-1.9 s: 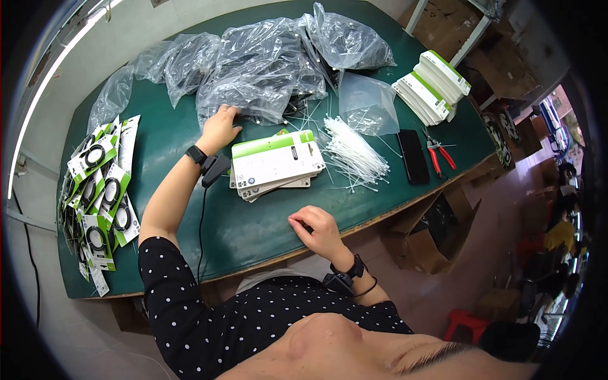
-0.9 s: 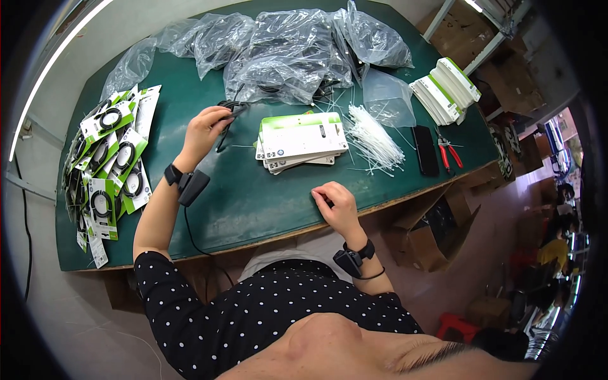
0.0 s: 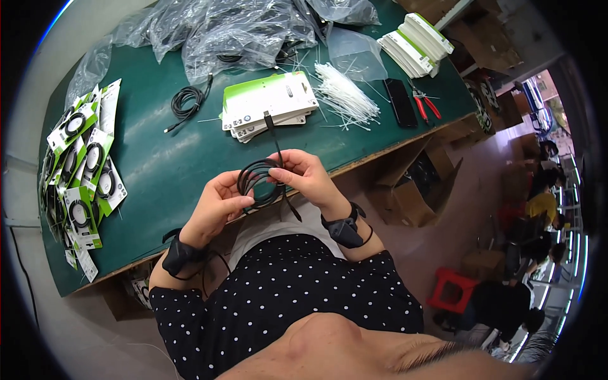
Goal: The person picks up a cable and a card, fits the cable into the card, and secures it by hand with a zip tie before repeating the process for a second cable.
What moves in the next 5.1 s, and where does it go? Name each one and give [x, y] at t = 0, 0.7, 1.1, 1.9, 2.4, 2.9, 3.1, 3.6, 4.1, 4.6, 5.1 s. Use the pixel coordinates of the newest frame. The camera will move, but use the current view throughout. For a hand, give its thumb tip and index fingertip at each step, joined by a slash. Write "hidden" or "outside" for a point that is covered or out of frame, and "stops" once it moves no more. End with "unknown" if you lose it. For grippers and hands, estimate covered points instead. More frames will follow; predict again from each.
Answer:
coiled black cable: [261, 182] [261, 178] [263, 175] [275, 127] [249, 157] [236, 173] [250, 188] [268, 201] [268, 176] [273, 192] [251, 177]
left hand: [246, 183]/[255, 179] [251, 204]/[268, 185] [253, 200]/[270, 184] [221, 167]/[215, 152] [195, 147]/[225, 126] [183, 151]/[203, 135] [198, 161]/[231, 151] [232, 174]/[268, 177] [237, 164]/[263, 159] [257, 178]/[270, 197] [229, 166]/[250, 158]
right hand: [273, 174]/[266, 159] [298, 175]/[298, 168] [299, 180]/[299, 176] [293, 133]/[282, 127] [280, 146]/[255, 169] [280, 152]/[250, 174] [274, 170]/[255, 189] [283, 181]/[277, 209] [289, 159]/[279, 176] [276, 159]/[282, 191] [289, 168]/[278, 175]

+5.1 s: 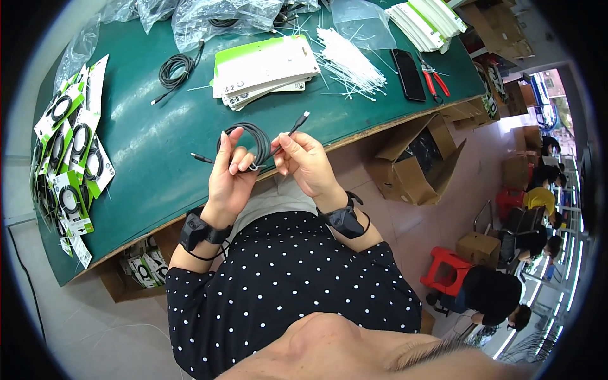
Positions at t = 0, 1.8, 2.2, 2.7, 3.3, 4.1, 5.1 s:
coiled black cable: [244, 147] [255, 170] [259, 175] [260, 171] [265, 167] [262, 169] [333, 132]
left hand: [220, 136]/[243, 127] [227, 143]/[231, 179] [236, 149]/[240, 185] [239, 144]/[246, 174] [249, 145]/[255, 171] [241, 141]/[241, 177] [276, 88]/[276, 77]
right hand: [285, 138]/[274, 145] [265, 159]/[270, 165] [265, 157]/[265, 170] [265, 152]/[265, 170] [272, 136]/[275, 158] [272, 147]/[271, 170] [352, 141]/[340, 148]

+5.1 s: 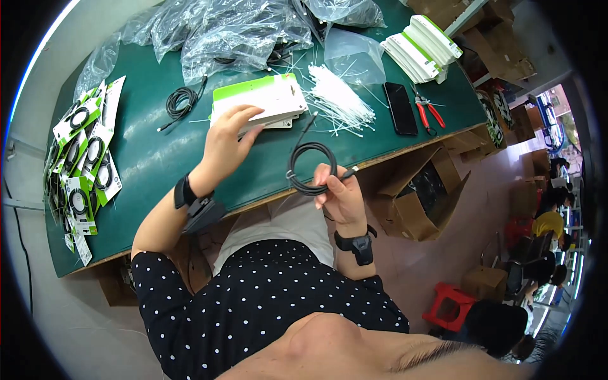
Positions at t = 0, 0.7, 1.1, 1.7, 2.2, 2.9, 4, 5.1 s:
coiled black cable: [313, 168] [336, 153] [261, 174] [258, 195] [257, 193] [257, 191] [255, 190] [234, 169]
green and white packaging card: [258, 100] [238, 127] [256, 187] [256, 195] [258, 196] [260, 195] [268, 193] [248, 162]
white zip tie: hidden hidden hidden hidden hidden hidden [335, 135] [308, 176]
left hand: [262, 126]/[263, 115] [210, 155]/[216, 137] [250, 219]/[256, 206] [253, 221]/[254, 215] [253, 221]/[252, 212] [249, 216]/[254, 208] [247, 214]/[251, 207] [223, 189]/[220, 184]
right hand: [330, 177]/[319, 184] [348, 161]/[338, 165] [265, 181]/[265, 184] [269, 202]/[269, 189] [268, 211]/[269, 204] [271, 214]/[268, 202] [337, 125]/[337, 126] [302, 185]/[303, 180]

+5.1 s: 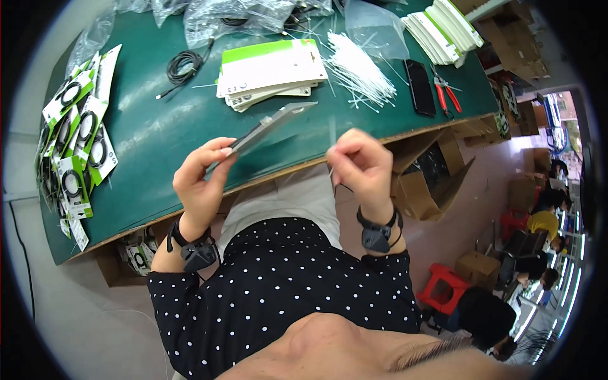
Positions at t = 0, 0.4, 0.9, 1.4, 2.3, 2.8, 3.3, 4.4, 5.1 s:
coiled black cable: [247, 139] [245, 132] [243, 125] [246, 125] [275, 142] hidden hidden hidden hidden
green and white packaging card: [263, 131] [252, 116] [259, 116] [261, 119] [286, 145] [277, 216] [284, 223] [288, 236] [289, 237]
white zip tie: [333, 150] [259, 176] [263, 179] [264, 179] [274, 173] [289, 177] [278, 190] [288, 214] [287, 216]
left hand: [233, 162]/[231, 156] [224, 152]/[214, 145] [231, 151]/[222, 147] [234, 151]/[226, 147] [247, 161]/[249, 154] [269, 197]/[266, 189] [277, 207]/[275, 199] [288, 223]/[281, 216] [288, 223]/[281, 218]
right hand: [325, 159]/[327, 154] [256, 178]/[261, 176] [258, 179]/[264, 178] [259, 180]/[264, 179] [271, 175]/[265, 159] [288, 186]/[285, 159] [287, 192]/[280, 178] [296, 220]/[292, 215] [299, 220]/[291, 216]

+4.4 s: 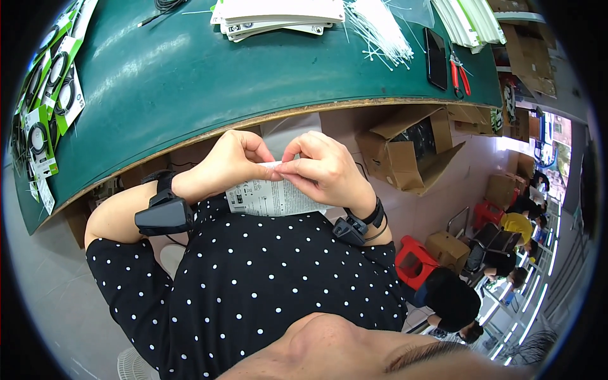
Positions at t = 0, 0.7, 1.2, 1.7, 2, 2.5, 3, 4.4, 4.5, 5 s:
coiled black cable: hidden hidden hidden [279, 193] [276, 183] [273, 194] [276, 197] [281, 203] [280, 199] [274, 168]
green and white packaging card: [275, 192] [276, 193] [282, 187] [295, 209] [289, 195] [289, 210] [288, 212] [289, 212] [289, 209] [296, 183]
white zip tie: [278, 166] [277, 169] [282, 178] [288, 189] [290, 172] [280, 186] [275, 196] [269, 204] [270, 199] [268, 170]
left hand: [276, 177]/[268, 168] [276, 176]/[268, 170] [277, 177]/[269, 171] [264, 210]/[266, 208] [261, 204]/[264, 202] [261, 209]/[263, 205] [259, 208]/[261, 202] [260, 204]/[261, 196] [260, 203]/[261, 195] [252, 186]/[254, 177]
right hand: [287, 174]/[284, 168] [290, 175]/[282, 168] [307, 164]/[303, 157] [298, 192]/[288, 190] [294, 178]/[290, 175] [287, 183]/[285, 178] [287, 189]/[283, 185] [282, 195]/[279, 193] [281, 192]/[279, 188] [357, 136]/[355, 133]

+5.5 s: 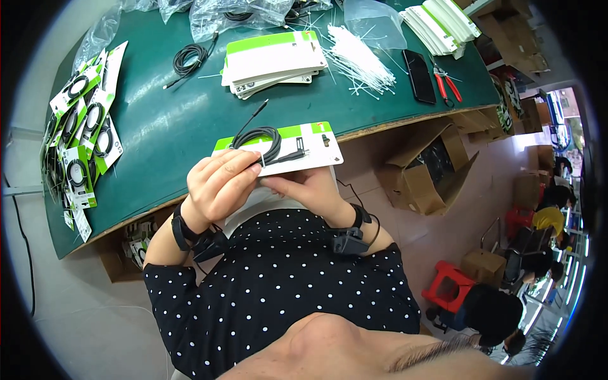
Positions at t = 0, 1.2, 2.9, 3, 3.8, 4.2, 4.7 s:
coiled black cable: [257, 145] [267, 150] [261, 163] [261, 163] [262, 167] [261, 173] [259, 174]
green and white packaging card: [279, 149] [287, 156] [272, 163] [272, 163] [269, 168] [266, 172] [265, 172]
white zip tie: [262, 160] [265, 172] [268, 181] [268, 181] [266, 185] stops
left hand: [253, 171]/[254, 166] [253, 167]/[251, 162] [245, 161]/[254, 145] [245, 161]/[254, 145] [250, 162]/[255, 146] [255, 163]/[257, 150] [255, 162]/[258, 152]
right hand: [266, 186]/[265, 166] [270, 196]/[266, 190] [293, 180]/[292, 171] [293, 181]/[292, 171] [276, 164]/[281, 151] [270, 164]/[273, 155] [276, 159]/[279, 148]

